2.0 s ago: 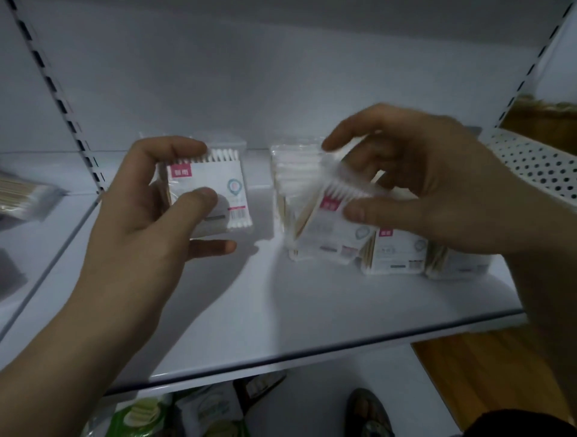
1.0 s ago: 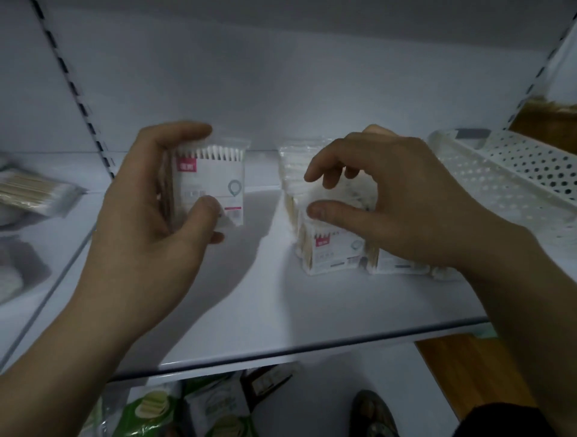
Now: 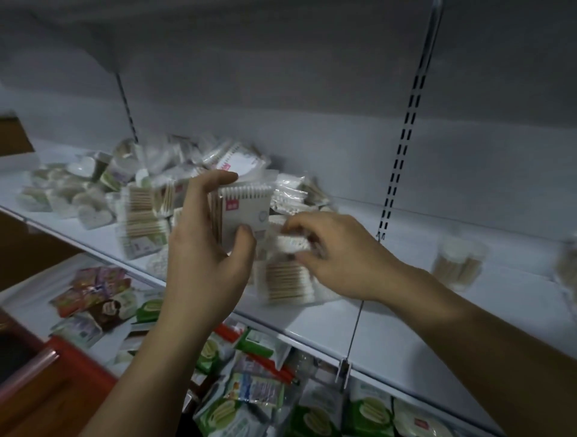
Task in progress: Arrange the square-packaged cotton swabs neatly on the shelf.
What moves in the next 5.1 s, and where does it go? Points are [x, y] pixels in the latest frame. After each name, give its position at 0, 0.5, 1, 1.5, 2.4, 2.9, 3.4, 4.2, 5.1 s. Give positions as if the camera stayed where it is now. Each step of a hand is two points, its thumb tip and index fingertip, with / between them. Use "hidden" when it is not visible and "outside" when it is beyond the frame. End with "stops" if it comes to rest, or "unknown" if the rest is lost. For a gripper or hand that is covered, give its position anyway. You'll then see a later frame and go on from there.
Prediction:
bunch of square cotton swab packs: [242, 214] [253, 222] [224, 206] [267, 212] [421, 220] outside outside outside outside
square cotton swab pack: [293, 243] [271, 215] [234, 198] hidden hidden hidden hidden hidden outside
square cotton swab pack: hidden hidden [298, 209] [296, 207] [444, 216] outside outside outside outside
left hand: [245, 224]/[238, 178] [296, 224]/[263, 182] [248, 206]/[209, 159] [296, 185]/[283, 181] [453, 205]/[428, 188] outside outside outside outside
right hand: [295, 251]/[282, 226] [297, 199]/[293, 175] [297, 224]/[295, 200] [303, 187]/[306, 170] outside outside outside outside outside

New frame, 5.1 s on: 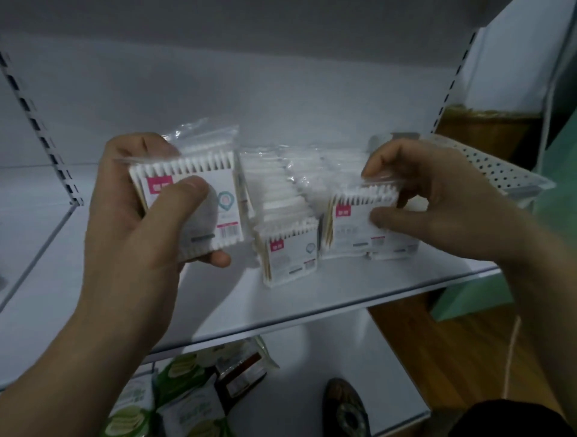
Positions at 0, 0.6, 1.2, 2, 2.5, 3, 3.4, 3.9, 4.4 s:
bunch of square cotton swab packs: [188, 200] [256, 218] [252, 207] [301, 198] [270, 191] [228, 195] [214, 194] [161, 186] [204, 175]
square cotton swab pack: [191, 204] [250, 223] [250, 212] [432, 230] [406, 243] [405, 244] [405, 249] stops
square cotton swab pack: [361, 219] [348, 242] stops
left hand: [202, 192]/[188, 171] [263, 213]/[247, 181] [236, 214]/[244, 167] [290, 209]/[280, 163] [269, 191]/[246, 156] [247, 196]/[212, 163] [220, 194]/[198, 167] [163, 193]/[105, 112] [154, 263]/[165, 237]
right hand: [370, 215]/[367, 180] [342, 240]/[338, 205] [326, 197]/[329, 146] [439, 230]/[425, 195] [407, 239]/[398, 206] [408, 240]/[396, 212] [404, 197]/[394, 176] [176, 174]/[159, 140] [214, 164]/[204, 152]

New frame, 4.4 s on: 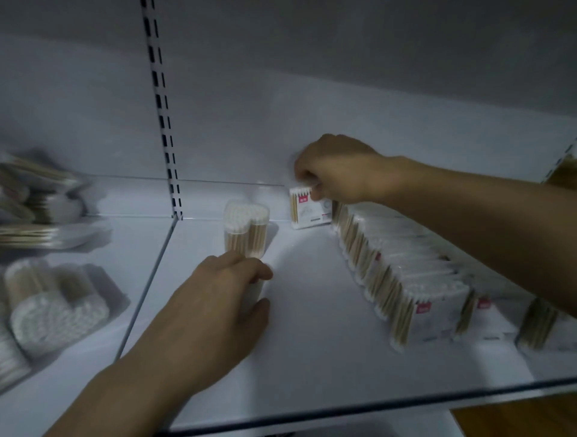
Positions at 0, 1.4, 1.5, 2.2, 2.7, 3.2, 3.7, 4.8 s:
bunch of square cotton swab packs: hidden [20, 236] [22, 238] outside outside outside outside outside
square cotton swab pack: hidden hidden hidden hidden hidden [3, 145] outside hidden
left hand: [268, 300]/[279, 272] outside outside outside outside outside outside outside
right hand: [317, 194]/[311, 182] [8, 259]/outside [18, 257]/[8, 226] [61, 189]/[39, 183] outside [26, 95]/[5, 92] outside outside

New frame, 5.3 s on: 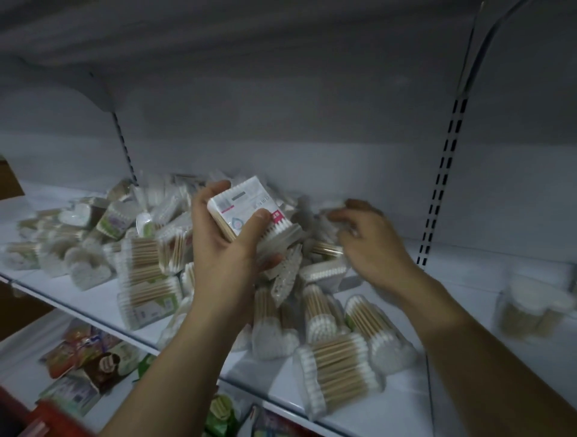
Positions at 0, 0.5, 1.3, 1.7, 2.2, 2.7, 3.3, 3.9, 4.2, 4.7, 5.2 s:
bunch of square cotton swab packs: [254, 221] [268, 219] [296, 202] [564, 302] outside [576, 363] outside [531, 351] [543, 363] [557, 351] [528, 310]
square cotton swab pack: [250, 212] hidden hidden hidden hidden hidden hidden [540, 355] [551, 368] [569, 358] [550, 324]
square cotton swab pack: [330, 221] [281, 209] [302, 197] outside outside outside outside outside outside outside hidden
square cotton swab pack: hidden hidden [390, 221] outside outside outside hidden hidden hidden hidden hidden
left hand: [263, 210]/[235, 184] [256, 174]/[267, 186] [305, 186]/[279, 178] outside/[556, 259] outside outside outside/[574, 318] [560, 347]/[536, 332] outside/[553, 342] outside/[550, 326] [571, 284]/[517, 287]
right hand: [342, 228]/[326, 213] [288, 215]/[309, 186] [405, 209]/[401, 187] outside outside outside outside outside outside outside [551, 345]/outside

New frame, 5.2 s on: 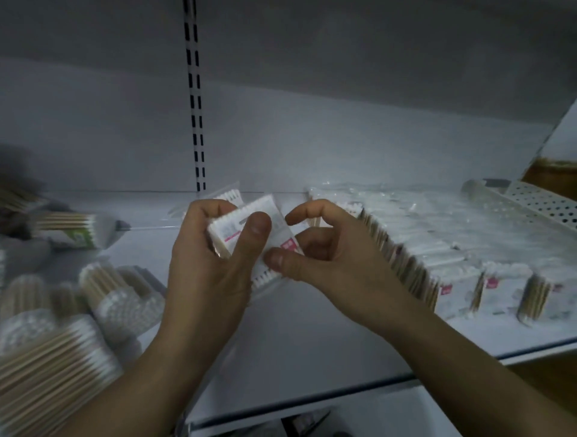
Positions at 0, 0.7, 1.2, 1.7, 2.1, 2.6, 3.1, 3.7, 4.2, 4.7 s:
bunch of square cotton swab packs: [242, 234] [268, 267] [269, 270] [268, 268] [254, 247] [267, 260] [267, 261] [343, 242] [355, 247] [355, 256]
square cotton swab pack: hidden [269, 270] [271, 272] [270, 271] [305, 257] [346, 238] [346, 237] hidden hidden hidden
square cotton swab pack: [257, 241] [339, 232] [339, 231] [342, 234] hidden hidden hidden hidden hidden hidden
left hand: [259, 201]/[239, 215] [277, 260]/[260, 213] [277, 262]/[261, 215] [279, 262]/[250, 209] [312, 278]/[259, 204] [267, 274]/[259, 218] [269, 277]/[252, 208] [300, 294]/[299, 255] [298, 301]/[296, 274] [238, 271]/[242, 239]
right hand: [267, 259]/[286, 225] [336, 233]/[329, 207] [345, 230]/[341, 204] [325, 215]/[327, 191] [317, 246]/[305, 218] [349, 234]/[342, 206] [351, 237]/[352, 205] [353, 248]/[351, 221] [360, 248]/[356, 220] [333, 240]/[330, 205]

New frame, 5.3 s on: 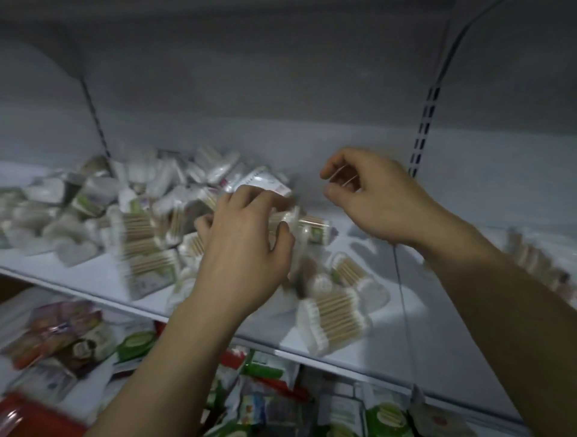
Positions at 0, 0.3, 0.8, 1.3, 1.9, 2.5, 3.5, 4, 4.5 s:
square cotton swab pack: [261, 185] [261, 190] [285, 203] [216, 198] [215, 202] [211, 202] [132, 215] [129, 206] [124, 209]
square cotton swab pack: hidden hidden [259, 184] [275, 204] [265, 197] [221, 209] hidden hidden hidden
square cotton swab pack: hidden [289, 241] [289, 241] [289, 241] [289, 241] [296, 228] [144, 207] [131, 201] [102, 203]
square cotton swab pack: hidden hidden hidden hidden hidden hidden [223, 212] [180, 182] [176, 207]
left hand: [282, 225]/[288, 206] [242, 233]/[252, 216] [293, 242]/[273, 191] [219, 197]/[220, 207] [237, 184]/[234, 187] [239, 207]/[224, 196] [152, 210]/[133, 210] [134, 173]/[115, 173] [163, 209]/[141, 188]
right hand: [326, 184]/[322, 176] [267, 199]/[286, 191] [291, 180]/[294, 183] [277, 209]/[295, 190] [270, 203]/[284, 189] [301, 231]/[286, 218] [242, 232]/[197, 194] [190, 213]/[183, 178] [243, 181]/[237, 157]

